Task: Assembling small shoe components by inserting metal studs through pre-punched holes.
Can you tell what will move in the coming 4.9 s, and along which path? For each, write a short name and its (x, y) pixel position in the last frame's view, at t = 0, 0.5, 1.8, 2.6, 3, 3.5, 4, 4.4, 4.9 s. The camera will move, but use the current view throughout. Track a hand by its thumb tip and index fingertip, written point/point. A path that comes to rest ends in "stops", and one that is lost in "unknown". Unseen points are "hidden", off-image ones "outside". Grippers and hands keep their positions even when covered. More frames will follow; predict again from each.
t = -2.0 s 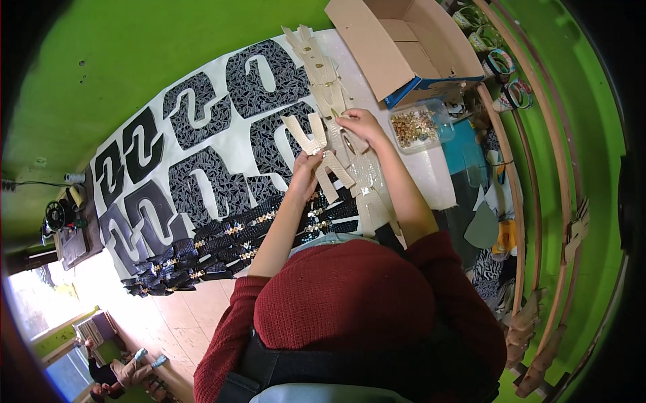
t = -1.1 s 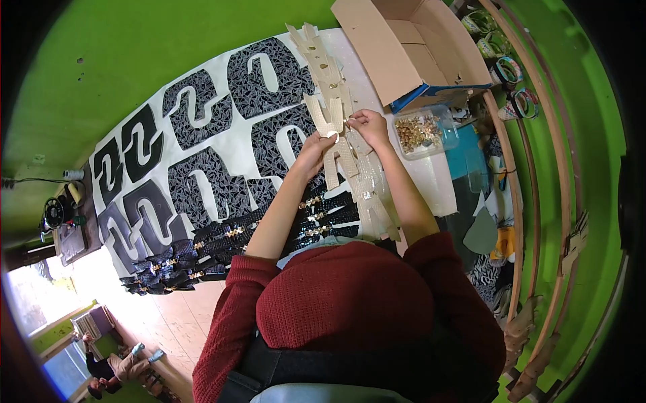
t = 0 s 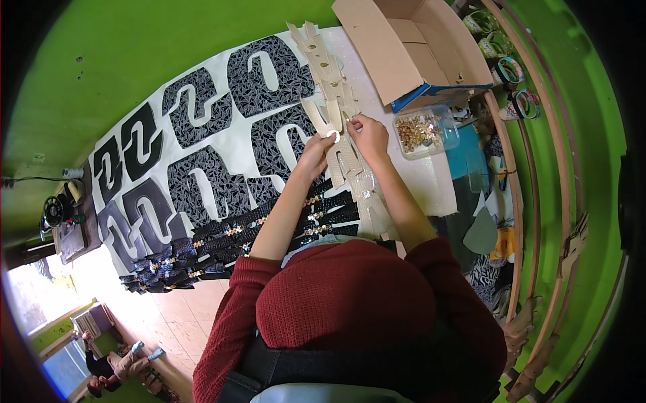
beige H-shaped sandal upper with round ornament: (332, 137) (332, 139) (327, 120) (313, 44) stops
left hand: (335, 133)/(338, 129) (332, 134)/(337, 129) (330, 120)/(327, 116) (311, 49)/(303, 42) (313, 54)/(305, 47) (309, 52)/(295, 31) (319, 81)/(322, 66) (320, 76)/(320, 65) (321, 77)/(314, 64)
right hand: (348, 124)/(354, 123) (348, 124)/(353, 125) (335, 132)/(336, 124) (322, 46)/(320, 42) (323, 50)/(322, 46) (326, 58)/(322, 52) (328, 74)/(326, 69) (329, 73)/(327, 69) (328, 74)/(322, 64)

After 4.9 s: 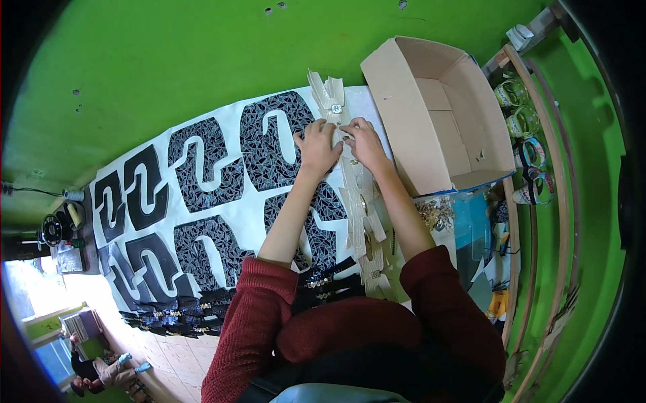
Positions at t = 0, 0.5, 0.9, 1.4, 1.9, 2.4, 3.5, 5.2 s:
beige H-shaped croc-textured sandal upper: hidden hidden hidden (344, 142) (345, 143) (344, 142) (336, 127) (307, 142)
left hand: (342, 146)/(336, 129) (337, 143)/(329, 139) (333, 143)/(334, 132) (342, 144)/(336, 140) (341, 150)/(342, 142) (343, 152)/(335, 145) (332, 135)/(328, 140) (309, 147)/(306, 147)
right hand: (348, 141)/(343, 129) (349, 140)/(347, 131) (338, 144)/(348, 134) (352, 140)/(350, 139) (346, 150)/(348, 137) (348, 150)/(349, 135) (363, 147)/(366, 132) (344, 151)/(350, 134)

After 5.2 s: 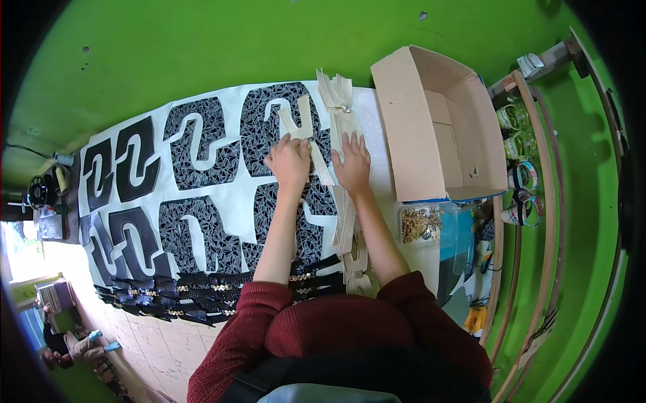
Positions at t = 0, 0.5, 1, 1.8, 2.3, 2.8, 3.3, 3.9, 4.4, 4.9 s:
beige H-shaped croc-textured sandal upper: (305, 135) (302, 143) (305, 139) (296, 133) (332, 196) (375, 314) (382, 331) (386, 333) stops
gold oval metal stud: hidden (304, 149) (325, 163) (343, 198) (367, 238) (384, 323) (383, 336) stops
left hand: (306, 140)/(303, 140) (304, 152)/(301, 152) (307, 153)/(294, 142) (293, 143)/(281, 128) (322, 210)/(323, 196) (364, 330)/(366, 317) (366, 341)/(372, 325) (371, 343)/(378, 327) (370, 340)/(379, 328) (377, 341)/(384, 327)
right hand: (340, 149)/(347, 133) (311, 159)/(308, 149) (326, 162)/(326, 158) (343, 201)/(344, 195) (368, 244)/(369, 233) (387, 323)/(395, 324) (389, 336)/(397, 337) (391, 337)/(416, 340) (391, 330)/(418, 347) (388, 332)/(416, 342)

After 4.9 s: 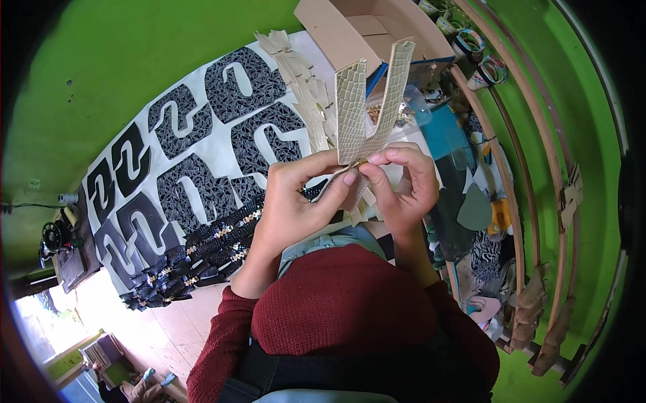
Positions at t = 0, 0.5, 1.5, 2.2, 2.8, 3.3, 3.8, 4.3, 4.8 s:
beige H-shaped croc-textured sandal upper: (356, 163) (369, 175) (364, 160) (363, 152) (362, 159) (347, 145) (348, 146) (349, 148) (336, 139)
gold oval metal stud: (358, 163) (370, 177) (361, 160) hidden hidden hidden hidden hidden hidden
left hand: (350, 173)/(352, 155) (359, 180)/(364, 169) (357, 163)/(351, 149) (323, 139)/(340, 149) (345, 158)/(353, 158) (337, 151)/(339, 148) (335, 153)/(337, 143) (343, 156)/(339, 139) (329, 141)/(321, 136)
right hand: (363, 166)/(388, 151) (377, 175)/(394, 165) (373, 169)/(376, 148) (362, 171)/(371, 157) (359, 174)/(360, 171) (370, 160)/(359, 152) (356, 153)/(351, 132) (354, 154)/(356, 144) (341, 147)/(342, 136)

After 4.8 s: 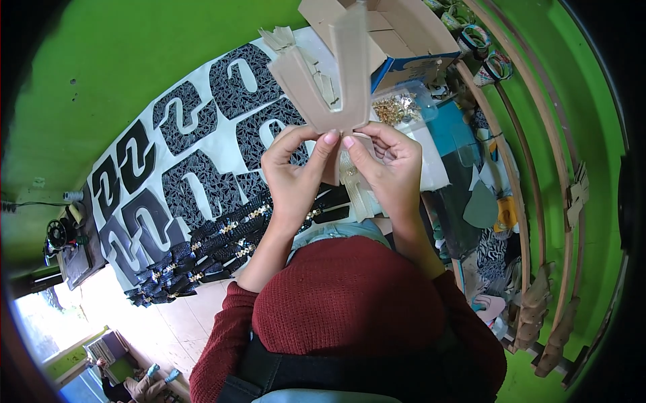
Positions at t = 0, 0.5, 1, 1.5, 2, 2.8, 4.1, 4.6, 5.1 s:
beige H-shaped croc-textured sandal upper: (341, 133) (346, 135) (343, 137) (339, 133) (342, 138) (345, 136) (354, 147) (355, 154) (356, 154)
left hand: (334, 136)/(326, 130) (339, 141)/(335, 135) (338, 139)/(337, 138) (336, 137)/(332, 137) (336, 142)/(333, 139) (334, 142)/(330, 134) (341, 157)/(338, 143) (338, 156)/(327, 142) (342, 157)/(339, 152)
right hand: (347, 141)/(348, 130) (354, 141)/(352, 123) (353, 142)/(353, 129) (347, 141)/(356, 118) (351, 145)/(360, 115) (362, 144)/(359, 124) (357, 150)/(366, 143) (361, 161)/(368, 155) (360, 156)/(370, 147)

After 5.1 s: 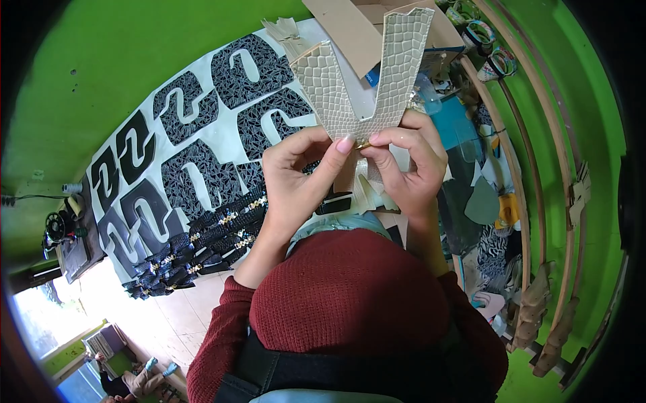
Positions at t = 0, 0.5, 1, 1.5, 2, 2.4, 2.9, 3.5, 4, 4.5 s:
beige H-shaped croc-textured sandal upper: (360, 141) (360, 140) (356, 139) (355, 144) (354, 144) (349, 125) (351, 137) (348, 142) (358, 147) (354, 133)
left hand: (346, 144)/(343, 139) (346, 144)/(340, 143) (344, 143)/(339, 139) (343, 147)/(340, 142) (343, 148)/(342, 141) (321, 133)/(327, 123) (343, 147)/(350, 152) (340, 151)/(344, 155) (346, 159)/(349, 150) (342, 143)/(339, 122)
right hand: (365, 144)/(375, 134) (368, 148)/(371, 140) (365, 148)/(369, 139) (362, 151)/(391, 126) (359, 153)/(371, 117) (359, 138)/(366, 128) (355, 149)/(364, 142) (405, 141)/(422, 114) (370, 158)/(358, 128) (360, 138)/(357, 129)

